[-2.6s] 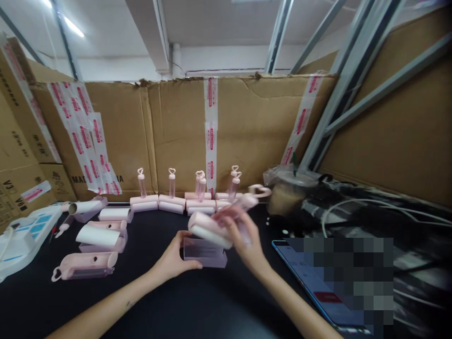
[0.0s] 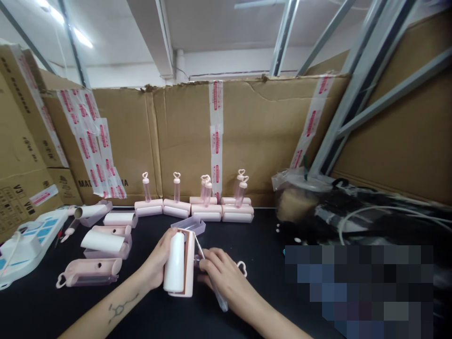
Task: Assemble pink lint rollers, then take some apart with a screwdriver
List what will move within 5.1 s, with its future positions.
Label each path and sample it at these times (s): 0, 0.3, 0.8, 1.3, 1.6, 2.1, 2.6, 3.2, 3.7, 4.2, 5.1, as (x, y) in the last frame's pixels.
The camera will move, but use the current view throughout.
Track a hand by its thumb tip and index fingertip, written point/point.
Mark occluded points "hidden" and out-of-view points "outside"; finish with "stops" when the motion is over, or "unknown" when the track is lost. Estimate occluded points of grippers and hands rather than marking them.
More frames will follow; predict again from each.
clear-handled screwdriver: (212, 279) (239, 258) (231, 268) (227, 250) (205, 251) (205, 254) (200, 261) (220, 241) (216, 247) (224, 235) (221, 237)
pink lint roller frame: (190, 264) (212, 235) (203, 286) (203, 286) (203, 286) (203, 286) (203, 286) (203, 286) (203, 286) (203, 286) (211, 243)
roller handle with heart loop: (220, 266) (228, 241) (218, 278) (218, 278) (218, 278) (218, 278) (218, 278) (218, 278) (218, 278) (218, 278) (195, 273)
white adhesive roll: (174, 263) (158, 239) (170, 241) (156, 247) (157, 252) (157, 251) (155, 249) (165, 221) (166, 229) (171, 229) (181, 230)
left hand: (179, 227)/(186, 236) (154, 214)/(162, 216) (177, 243)/(178, 227) (169, 238)/(172, 227) (174, 233)/(172, 230) (171, 230)/(170, 229) (172, 228)/(169, 226) (154, 211)/(151, 205) (160, 219)/(160, 220) unknown
right hand: (201, 275)/(201, 270) (227, 248)/(221, 251) (216, 270)/(216, 268) (214, 252)/(205, 244) (195, 249)/(191, 244) (195, 254)/(192, 249) (193, 253)/(188, 250) (209, 233)/(203, 232) (203, 239)/(197, 241) (214, 227)/(208, 229) (217, 256)/(214, 254)

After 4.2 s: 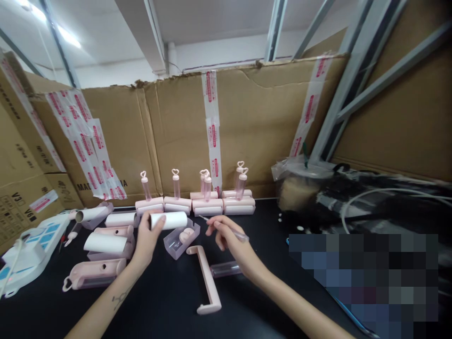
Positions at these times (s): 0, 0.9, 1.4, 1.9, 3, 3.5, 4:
clear-handled screwdriver: (226, 229) (222, 231) (262, 240) (275, 249) (243, 252) (269, 225) (214, 246)
pink lint roller frame: (208, 279) (213, 238) (209, 273) (201, 273) (208, 279) (201, 255) (192, 244)
roller handle with heart loop: (227, 269) (199, 268) (185, 267) (184, 267) (187, 269) (182, 260) (202, 289)
white adhesive roll: (173, 227) (183, 227) stops
right hand: (215, 222)/(209, 224) (220, 250)/(217, 249) (257, 219)/(247, 245) (266, 225)/(261, 258) (233, 228)/(232, 259) (270, 215)/(242, 212) (200, 253)/(188, 230)

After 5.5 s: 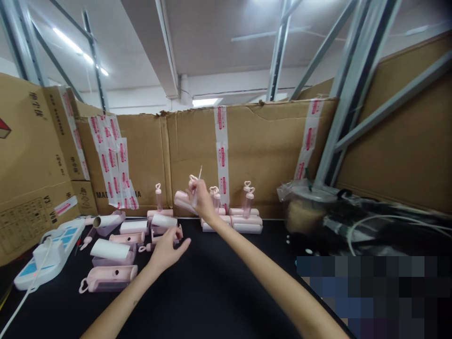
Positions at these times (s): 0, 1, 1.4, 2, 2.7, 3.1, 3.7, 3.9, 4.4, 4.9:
clear-handled screwdriver: (197, 188) (281, 281) (234, 290) (242, 284) (228, 294) (218, 303) (230, 284) (237, 268) (239, 283) (240, 283)
pink lint roller frame: (160, 235) (167, 237) (177, 232) stops
roller handle with heart loop: (151, 248) (162, 244) stops
pink lint roller frame: (186, 199) (218, 249) (199, 284) (200, 290) (201, 296) (204, 288) (214, 280) stops
roller handle with heart loop: (193, 186) (260, 267) (222, 303) (237, 309) (217, 291) (256, 297) (260, 290) stops
white adhesive roll: (185, 205) (217, 240) (190, 279) (189, 286) (189, 288) (191, 284) (183, 261) (185, 263) (187, 276) (188, 278)
translucent purple roller cover: (185, 208) (217, 237) stops
left hand: (182, 241)/(182, 237) (199, 232)/(198, 227) (201, 252)/(208, 256) (199, 249)/(205, 248) (200, 254)/(202, 257) (200, 249)/(198, 256) (188, 236)/(185, 231) (195, 240)/(195, 239) (195, 250)/(204, 252) (197, 254)/(204, 255)
right hand: (190, 193)/(189, 190) (248, 274)/(236, 254) (245, 326)/(232, 322) (224, 270)/(223, 284) (213, 278)/(211, 284) (206, 288)/(206, 287) (217, 268)/(214, 272) (223, 260)/(222, 270) (224, 276)/(223, 286) (225, 274)/(224, 287)

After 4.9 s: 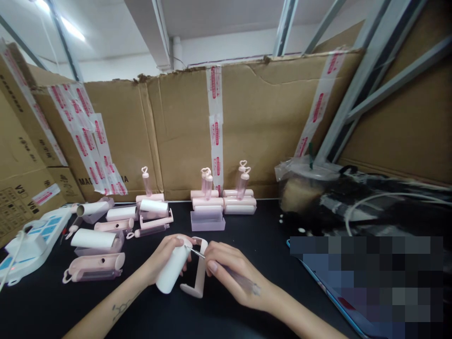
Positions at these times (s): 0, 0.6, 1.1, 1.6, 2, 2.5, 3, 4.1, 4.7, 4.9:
clear-handled screwdriver: (227, 272) (230, 275) (226, 268) (251, 231) (246, 231) (183, 259) (220, 213) (240, 242) (217, 265) (217, 260)
pink lint roller frame: (201, 268) (201, 268) (201, 268) (201, 268) (201, 268) (201, 268) (201, 268) (200, 242) (205, 254) (206, 246)
roller handle with heart loop: (251, 288) (251, 288) (251, 288) (251, 288) (251, 288) (251, 288) (251, 288) hidden (178, 274) (177, 269)
white adhesive roll: (174, 266) (174, 267) (176, 263) (191, 229) (184, 214) (157, 193) (172, 197) (209, 216) stops
round pink end cap: (186, 244) (187, 245) (188, 240) (215, 225) (215, 225) (215, 225) hidden hidden hidden hidden
round pink end cap: hidden hidden hidden (185, 247) (185, 270) (177, 273) (208, 216) hidden hidden hidden
left hand: (184, 240)/(193, 240) (186, 241)/(194, 241) (189, 233)/(194, 239) (200, 202)/(206, 215) (176, 204)/(175, 204) (151, 194)/(144, 193) (165, 198)/(160, 193) (192, 238)/(195, 226) (205, 268)/(206, 270) (204, 261)/(205, 267)
right hand: (211, 264)/(210, 277) (212, 268)/(212, 280) (211, 260)/(211, 271) (233, 215)/(234, 228) (232, 215)/(229, 230) (174, 286)/(178, 262) (212, 215)/(211, 216) (217, 236)/(212, 234) (197, 260)/(205, 258) (198, 250)/(207, 252)

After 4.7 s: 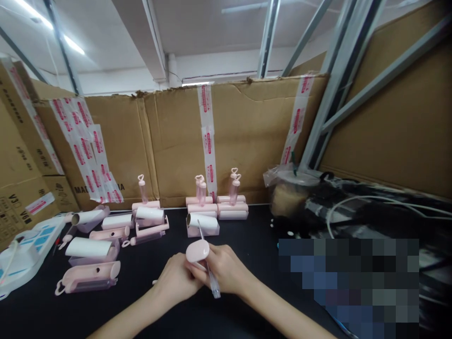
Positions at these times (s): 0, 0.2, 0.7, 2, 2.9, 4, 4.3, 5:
clear-handled screwdriver: (210, 267) (210, 263) (216, 262) (248, 239) (247, 262) (244, 255) (240, 255) (228, 252)
pink lint roller frame: (198, 258) (199, 250) (204, 244) (206, 248) (199, 263) (199, 268) (197, 277) (195, 269)
roller handle with heart loop: (173, 278) (172, 272) hidden hidden (181, 254) (181, 259) (181, 261) hidden
left hand: (199, 273)/(200, 275) (198, 265)/(199, 271) (202, 262)/(201, 267) (198, 258)/(204, 255) (192, 271)/(198, 256) (191, 261)/(200, 259) (191, 266)/(194, 268) (191, 260)/(191, 266)
right hand: (190, 263)/(199, 262) (192, 254)/(200, 255) (194, 245)/(203, 249) (237, 256)/(220, 206) (226, 243)/(222, 271) (227, 238)/(225, 262) (223, 241)/(222, 266) (217, 238)/(217, 265)

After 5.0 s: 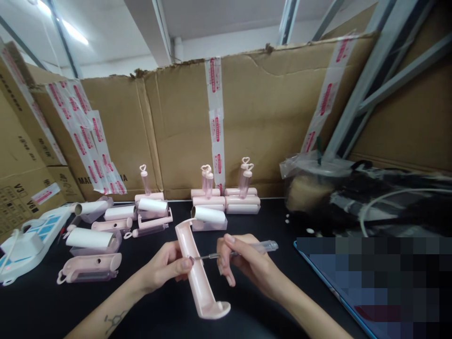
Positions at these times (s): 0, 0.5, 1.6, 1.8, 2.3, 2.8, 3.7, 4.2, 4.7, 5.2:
clear-handled screwdriver: (239, 251) (235, 249) (229, 260) (268, 236) (238, 235) (231, 224) (161, 181) (149, 179) (228, 230) (240, 241)
pink lint roller frame: (198, 270) (195, 263) (195, 275) (173, 235) (209, 221) (212, 240) (156, 256) (159, 252) (157, 228) (151, 235)
roller handle with heart loop: hidden hidden (176, 261) (155, 250) (190, 262) (197, 242) (152, 267) (151, 263) (152, 236) (147, 244)
white adhesive roll: (208, 216) (208, 216) (208, 216) (208, 216) (208, 216) (205, 212) (155, 231) (157, 229) (158, 212) (159, 217)
translucent purple roller cover: (210, 225) (210, 225) (210, 225) (210, 225) (210, 225) (202, 224) (152, 244) (157, 241) (160, 221) (159, 225)
pink lint roller with cover: (148, 195) (148, 195) (148, 195) (148, 195) (148, 195) (148, 195) (148, 195) (142, 184) (219, 244) (220, 249)
left hand: (193, 259)/(194, 263) (191, 254)/(194, 260) (195, 260)/(198, 256) (170, 224)/(181, 229) (197, 268)/(205, 258) (219, 250)/(228, 238) (156, 266)/(174, 246) (157, 262)/(170, 247) (156, 238)/(163, 223) (210, 264)/(203, 234)
right hand: (225, 234)/(225, 266) (222, 232)/(221, 260) (216, 239)/(215, 270) (253, 219)/(239, 234) (218, 240)/(217, 232) (220, 227)/(216, 213) (153, 191)/(154, 185) (141, 182)/(145, 177) (215, 232)/(221, 228) (219, 228)/(217, 225)

